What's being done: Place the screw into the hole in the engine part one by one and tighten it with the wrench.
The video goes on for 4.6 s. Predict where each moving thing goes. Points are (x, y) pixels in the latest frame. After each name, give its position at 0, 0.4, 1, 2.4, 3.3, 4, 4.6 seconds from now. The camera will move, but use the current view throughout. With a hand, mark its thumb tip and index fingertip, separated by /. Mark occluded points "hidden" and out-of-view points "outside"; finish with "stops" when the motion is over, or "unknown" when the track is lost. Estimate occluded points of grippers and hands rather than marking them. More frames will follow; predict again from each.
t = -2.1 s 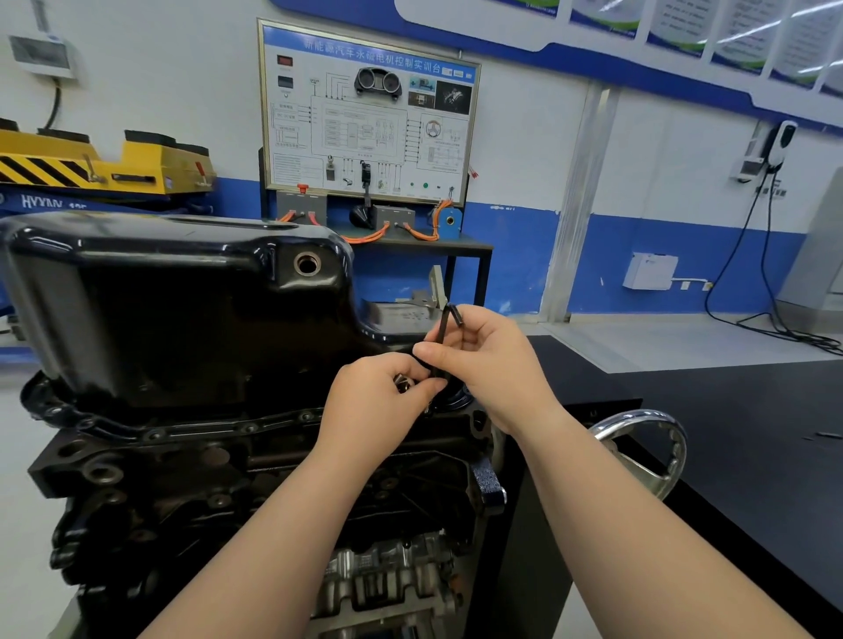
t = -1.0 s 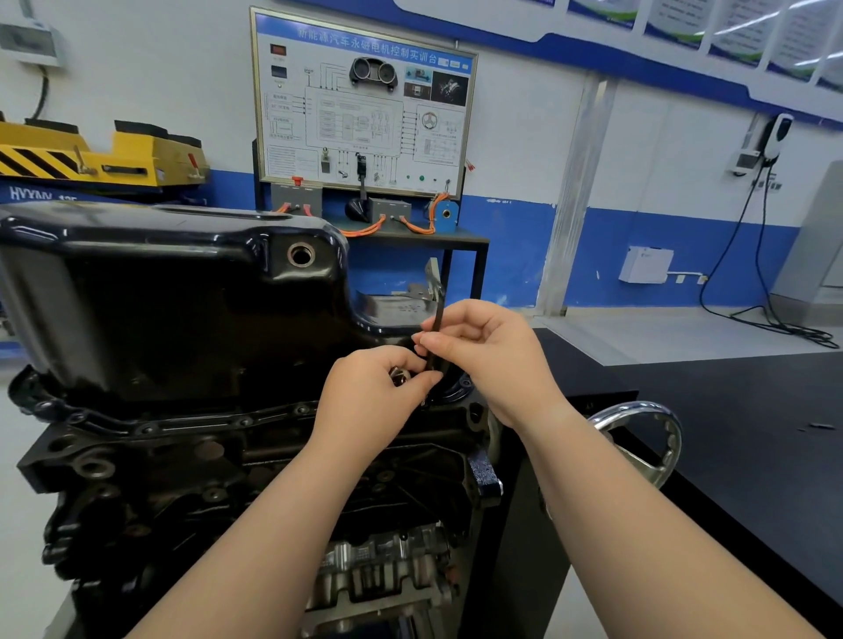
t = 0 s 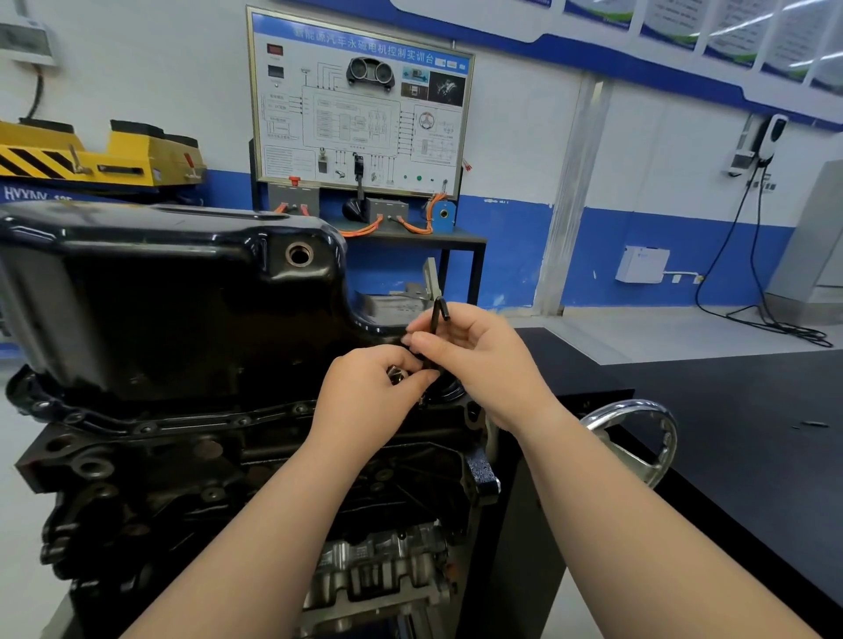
black L-shaped hex wrench: (433, 329) (436, 328) (432, 332) (444, 326) (430, 313) (371, 353) (352, 393)
handful of silver screws: (396, 374) (397, 374) (397, 374) (399, 376) (388, 370) (327, 411) (327, 443)
left hand: (441, 369)/(434, 379) (440, 370)/(437, 373) (440, 369)/(433, 379) (437, 371)/(433, 373) (429, 360)/(425, 388) (326, 359)/(353, 374) (334, 387)/(369, 402)
right hand: (413, 337)/(406, 327) (428, 338)/(416, 323) (429, 342)/(407, 327) (449, 302)/(433, 332) (435, 289)/(431, 331) (331, 378)/(333, 376) (330, 418)/(348, 426)

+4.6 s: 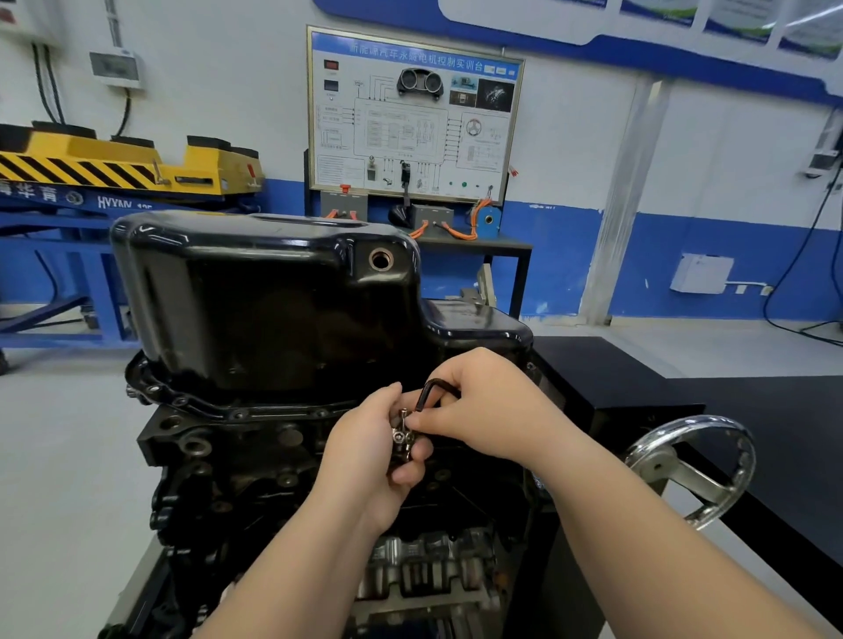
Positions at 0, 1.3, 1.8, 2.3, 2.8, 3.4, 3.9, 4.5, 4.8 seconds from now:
black L-shaped hex wrench: (425, 393) (541, 360) (512, 358) (509, 344) (502, 349) (469, 329) (459, 323) stops
handful of silver screws: (400, 439) (398, 391) (393, 402) (400, 397) (403, 403) (403, 397) (402, 394) stops
silver socket screw: (406, 415) (438, 371) (427, 384) (433, 381) stops
left hand: (405, 386)/(442, 402) (448, 370)/(449, 362) (434, 380)/(431, 365) (441, 378)/(441, 375) (438, 382)/(432, 371) (438, 381)/(433, 381) (433, 382)/(435, 382) (443, 381)/(441, 383) (441, 382)/(440, 381)
right hand: (403, 415)/(423, 423) (522, 313)/(492, 344) (540, 297)/(509, 349) (522, 308)/(512, 333) (507, 319)/(496, 341) (452, 298)/(462, 318) (452, 302)/(445, 319) (455, 305)/(447, 327) (456, 303)/(451, 319)

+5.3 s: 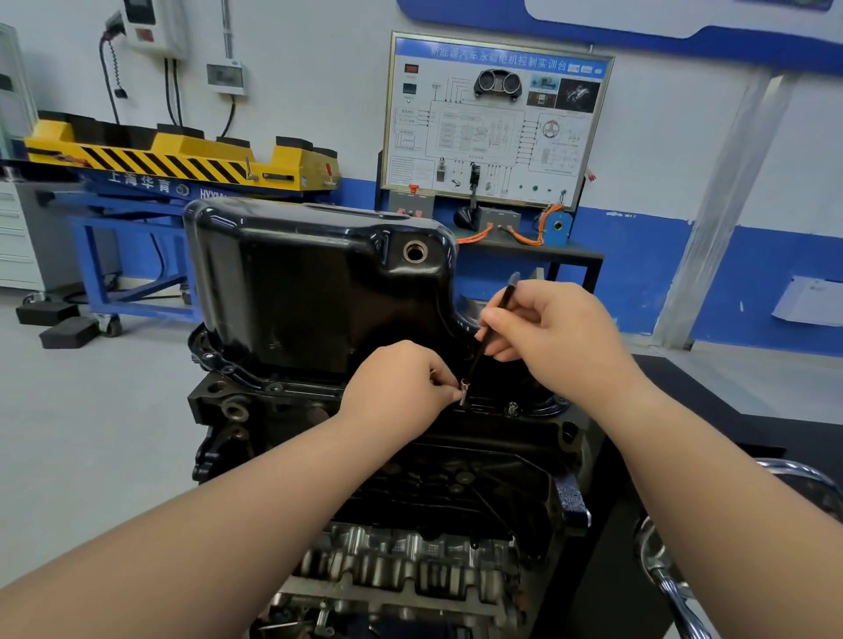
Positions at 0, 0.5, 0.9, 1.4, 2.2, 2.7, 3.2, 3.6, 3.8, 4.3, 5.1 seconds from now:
black L-shaped hex wrench: (491, 325) (501, 305) (493, 307) (487, 313) (493, 314) (501, 311) (489, 304) (491, 310) (480, 312) (487, 311) (481, 318)
left hand: (463, 385)/(462, 388) (478, 381)/(471, 372) (475, 377)/(467, 378) (474, 379)/(469, 373) (474, 378)/(471, 377) (475, 377)/(471, 372) (481, 376)/(475, 374) (480, 372)/(475, 381) (480, 372)/(475, 378) stops
right hand: (482, 307)/(477, 319) (480, 306)/(487, 320) (471, 305)/(472, 312) (472, 328)/(473, 326) (471, 323)/(474, 320) (483, 314)/(473, 299) (459, 310)/(479, 316) (484, 322)/(466, 308) (474, 324)/(459, 315) (454, 331)/(467, 323) (447, 334)/(477, 331)

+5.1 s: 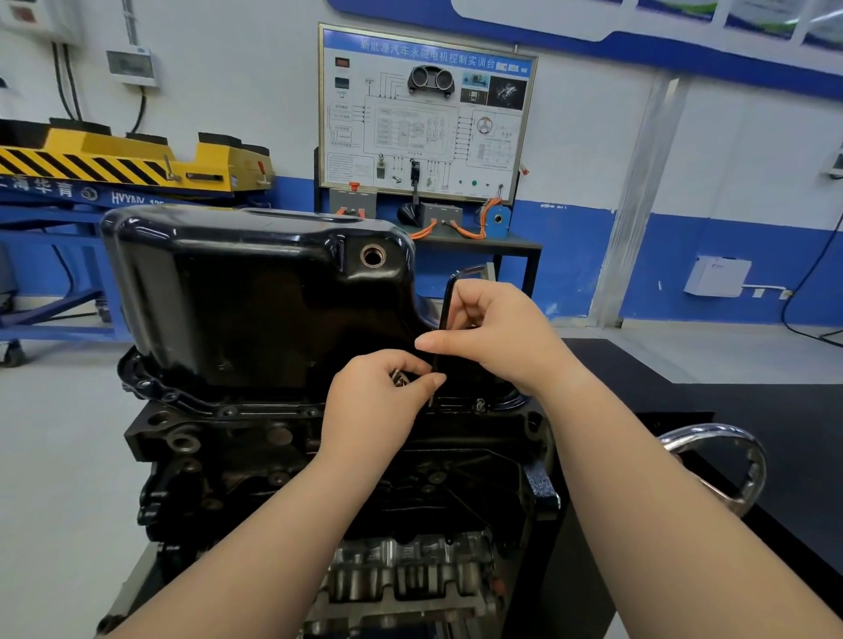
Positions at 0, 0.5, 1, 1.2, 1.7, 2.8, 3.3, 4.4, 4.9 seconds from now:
right hand: (411, 338)/(441, 332) (433, 327)/(425, 314) (415, 325)/(444, 325) (423, 318)/(419, 316) (435, 321)/(419, 318) (419, 330)/(439, 327) (440, 325)/(421, 318) (432, 337)/(409, 329) (422, 338)/(416, 333)

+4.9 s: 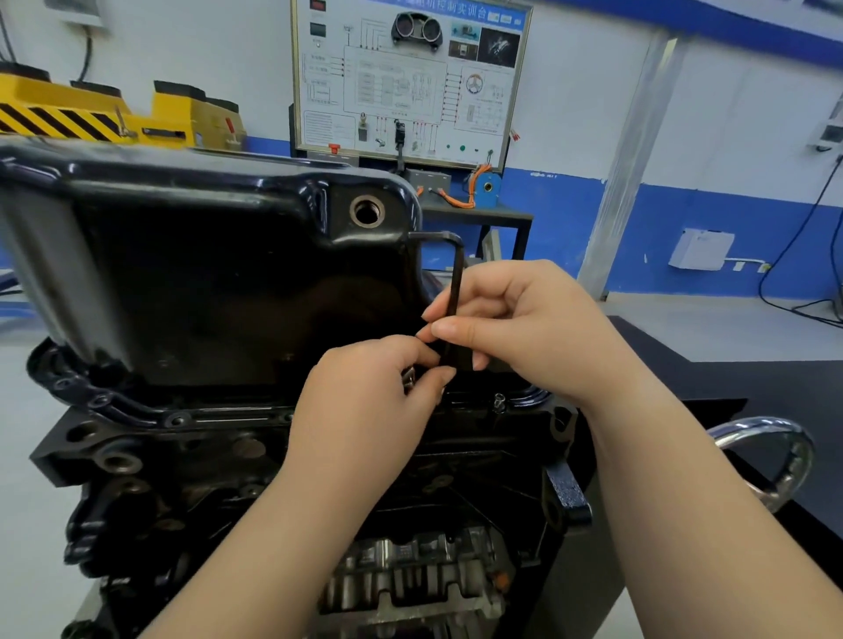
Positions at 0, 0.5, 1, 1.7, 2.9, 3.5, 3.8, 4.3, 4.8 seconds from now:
black L-shaped hex wrench: (453, 292) (445, 294) (448, 287) (466, 295) (449, 297) (450, 303) (446, 305) stops
right hand: (429, 322)/(423, 316) (418, 331)/(423, 324) (434, 310)/(419, 301) (431, 315)/(464, 316) (423, 324)/(431, 316) (431, 320)/(417, 311) (425, 324)/(420, 314) (432, 326)/(420, 318) (435, 327)/(415, 313)

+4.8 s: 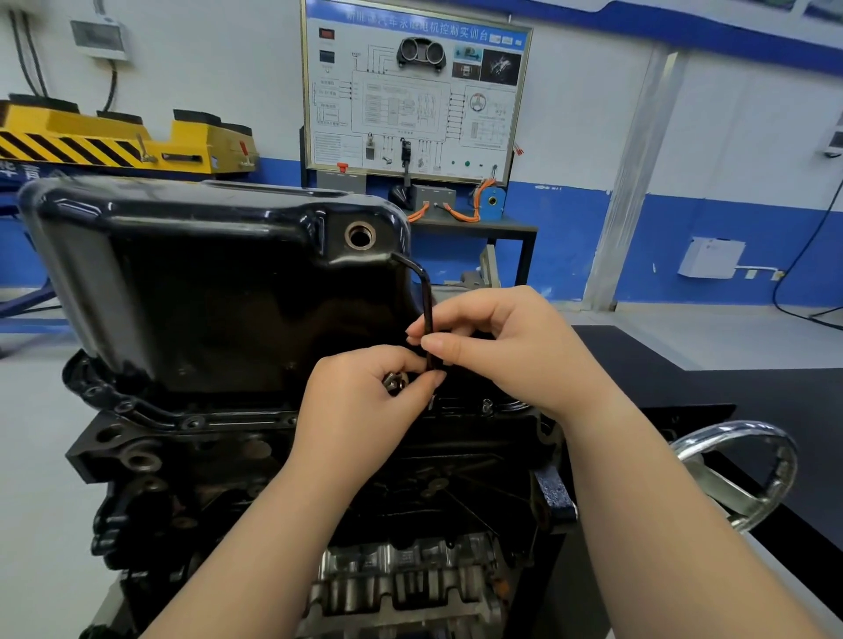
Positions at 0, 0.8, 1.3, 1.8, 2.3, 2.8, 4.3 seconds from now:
right hand: (424, 337)/(405, 325) (421, 336)/(410, 327) (426, 336)/(407, 315) (422, 340)/(410, 327) (419, 345)/(415, 335) (423, 336)/(416, 326) (417, 346)/(422, 331)

